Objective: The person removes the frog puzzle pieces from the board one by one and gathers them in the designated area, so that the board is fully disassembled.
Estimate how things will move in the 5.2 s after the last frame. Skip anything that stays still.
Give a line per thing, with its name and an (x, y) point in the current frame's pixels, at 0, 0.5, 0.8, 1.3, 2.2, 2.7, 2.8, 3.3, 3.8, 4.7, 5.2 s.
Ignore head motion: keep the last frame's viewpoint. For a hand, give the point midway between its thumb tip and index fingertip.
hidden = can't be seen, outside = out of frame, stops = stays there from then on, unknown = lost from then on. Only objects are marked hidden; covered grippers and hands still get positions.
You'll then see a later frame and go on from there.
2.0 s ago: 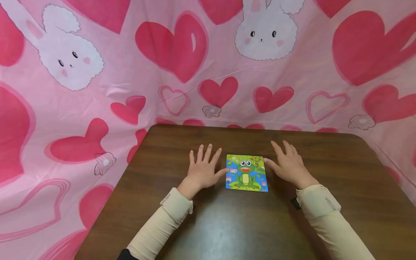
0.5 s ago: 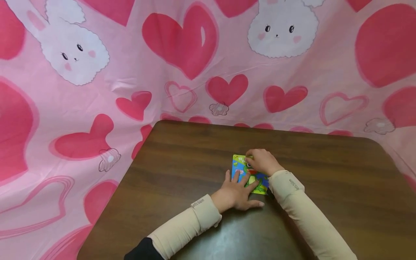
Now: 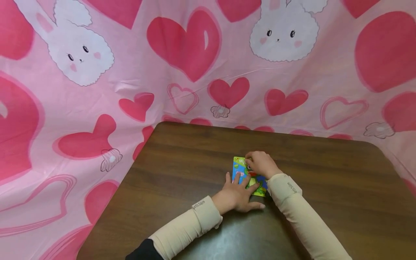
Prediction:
green and blue puzzle piece: (241, 163) (241, 163) (241, 163) (241, 163) (241, 163) (241, 163) (241, 163) (241, 162) (241, 162) (248, 160) (266, 157)
right hand: (246, 161) (244, 161) (245, 160) (247, 160) (246, 160) (245, 160) (246, 160) (244, 160) (245, 160) (251, 153) (270, 150)

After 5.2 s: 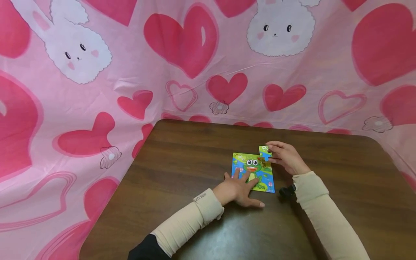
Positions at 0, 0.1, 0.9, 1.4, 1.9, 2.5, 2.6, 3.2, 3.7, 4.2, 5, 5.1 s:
green and blue puzzle piece: (265, 152) (271, 152) (288, 156) (288, 160) stops
right hand: (268, 146) (274, 146) (292, 150) (293, 154) (296, 156) (298, 156) (298, 155) (282, 148) (267, 147) (256, 150) (255, 155) (254, 155)

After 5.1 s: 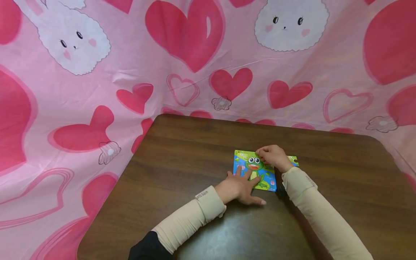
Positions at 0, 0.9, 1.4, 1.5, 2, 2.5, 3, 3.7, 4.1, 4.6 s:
frog eyes puzzle piece: (254, 159) (254, 158) (255, 158) (255, 158) (255, 159) (255, 158) (259, 148) (271, 144) (283, 144) (300, 148)
right hand: (257, 153) (254, 155) (255, 154) (255, 154) (257, 155) (257, 155) (262, 143) (274, 136) (287, 137) (305, 141)

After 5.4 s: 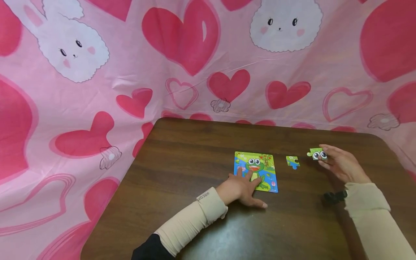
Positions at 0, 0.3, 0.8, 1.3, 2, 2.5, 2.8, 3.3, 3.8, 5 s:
frog eyes puzzle piece: (318, 155) (319, 156) (318, 162) (315, 165) stops
right hand: (325, 148) (326, 150) (322, 156) (321, 157) (327, 158) (316, 154) (303, 150) (281, 149) (271, 150) (268, 156)

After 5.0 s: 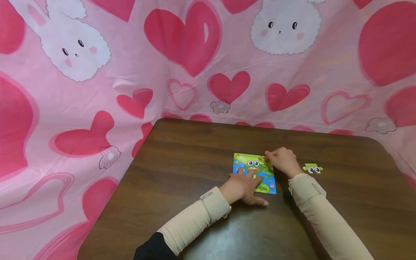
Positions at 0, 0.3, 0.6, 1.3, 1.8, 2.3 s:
green puzzle piece with tree pattern: (265, 162) (266, 163) (265, 163) (266, 161) (264, 152) (269, 144)
right hand: (267, 157) (266, 158) (266, 161) (265, 158) (266, 148) (271, 138)

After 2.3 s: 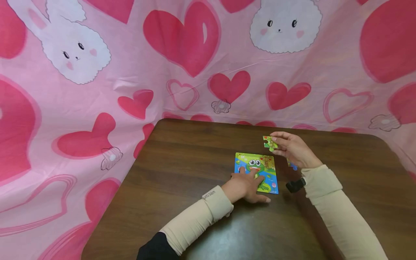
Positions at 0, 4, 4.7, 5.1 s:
green puzzle piece with tree pattern: (270, 143) hidden (333, 167) (333, 167)

